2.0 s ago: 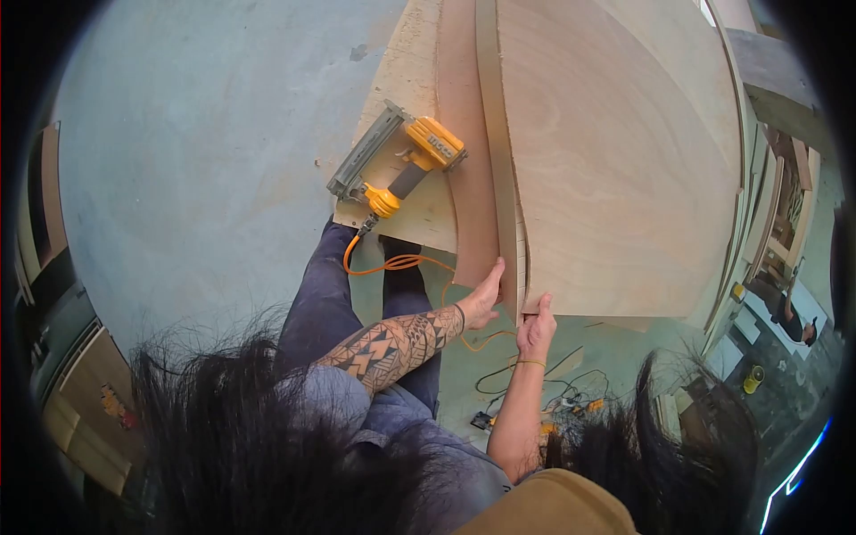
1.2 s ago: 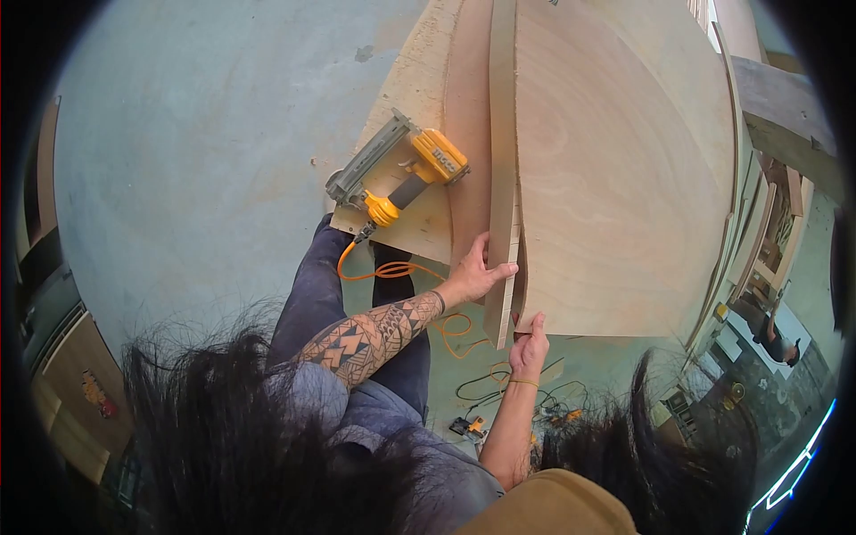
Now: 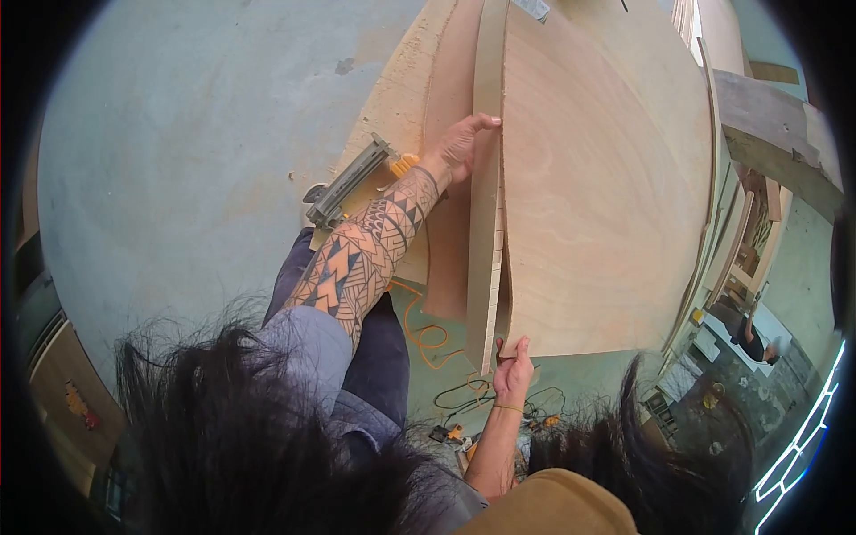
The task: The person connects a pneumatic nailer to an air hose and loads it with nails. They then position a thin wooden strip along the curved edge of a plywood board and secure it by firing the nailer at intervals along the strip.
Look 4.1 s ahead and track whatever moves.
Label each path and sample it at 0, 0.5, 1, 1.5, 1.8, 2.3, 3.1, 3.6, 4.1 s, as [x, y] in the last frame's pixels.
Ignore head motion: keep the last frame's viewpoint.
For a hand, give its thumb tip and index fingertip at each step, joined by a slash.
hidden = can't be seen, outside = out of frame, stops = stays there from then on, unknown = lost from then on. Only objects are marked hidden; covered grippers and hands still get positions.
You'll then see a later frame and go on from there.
yellow pneumatic nailer: [364, 178] [364, 178] [364, 178] [364, 178] [364, 178] [364, 178] [525, 140] [531, 162] [527, 166]
long kerfed wooden strip: [486, 187] [484, 182] [478, 178] [480, 178] [477, 172] [469, 191] stops
plywood board with curved edge: [602, 190] [600, 188] [596, 188] [597, 187] [595, 184] [590, 181] [572, 222] [572, 229] [570, 231]
left hand: [498, 120]/[502, 123] [498, 116]/[494, 117] [496, 121]/[488, 121] [499, 119]/[488, 120] [488, 129]/[462, 119] [409, 204]/[396, 161] [487, 120]/[466, 121] [505, 131]/[476, 127] [499, 136]/[473, 128]
right hand: [530, 340]/[518, 333] [527, 337]/[515, 330] [521, 332]/[509, 326] [522, 331]/[512, 325] [517, 324]/[507, 318] [510, 319]/[499, 313] [500, 320]/[492, 321] stops

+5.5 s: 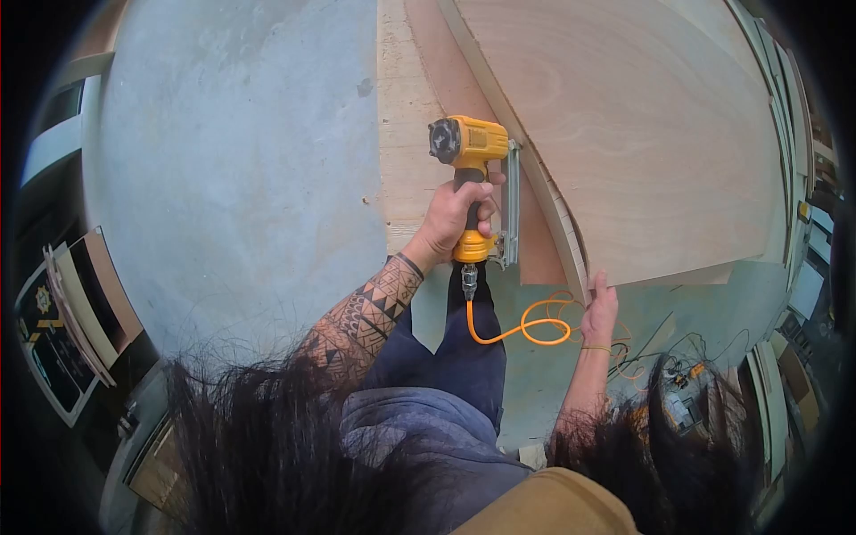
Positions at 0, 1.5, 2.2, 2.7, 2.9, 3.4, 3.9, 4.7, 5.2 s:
yellow pneumatic nailer: [473, 181] [525, 105] [497, 132] [505, 192] [503, 191] [502, 190] [501, 175] [556, 123] [546, 131]
plywood board with curved edge: [635, 134] [641, 154] [641, 161] [638, 152] [638, 152] [640, 151] [639, 197] stops
left hand: [486, 188]/[499, 182] [501, 99]/[479, 108] [477, 132]/[477, 130] [501, 195]/[512, 196] [501, 195]/[512, 195] [500, 195]/[511, 194] [491, 186]/[497, 181] [516, 121]/[490, 133] [512, 124]/[491, 129]
right hand: [606, 272]/[599, 268] [602, 269]/[594, 271] [615, 268]/[606, 273] [611, 270]/[601, 279] [610, 270]/[601, 278] [611, 270]/[630, 282] [549, 179]/[559, 153] unknown

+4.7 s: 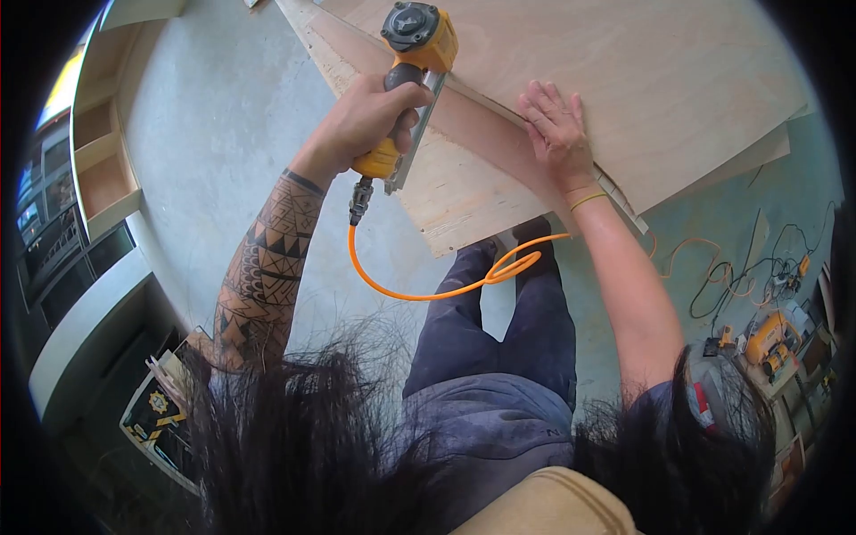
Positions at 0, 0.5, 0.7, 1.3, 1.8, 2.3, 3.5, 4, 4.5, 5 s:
yellow pneumatic nailer: [408, 83] [411, 91] [418, 95] [437, 100] [436, 104] [422, 189] [469, 112] [409, 181] [419, 212] [431, 177]
left hand: [421, 96]/[413, 119] [423, 100]/[418, 113] [428, 107]/[430, 107] [447, 115]/[448, 113] [449, 123]/[445, 126] [435, 204]/[445, 191] [485, 133]/[478, 134] [428, 197]/[434, 175] [433, 231]/[443, 209] [446, 199]/[458, 178]

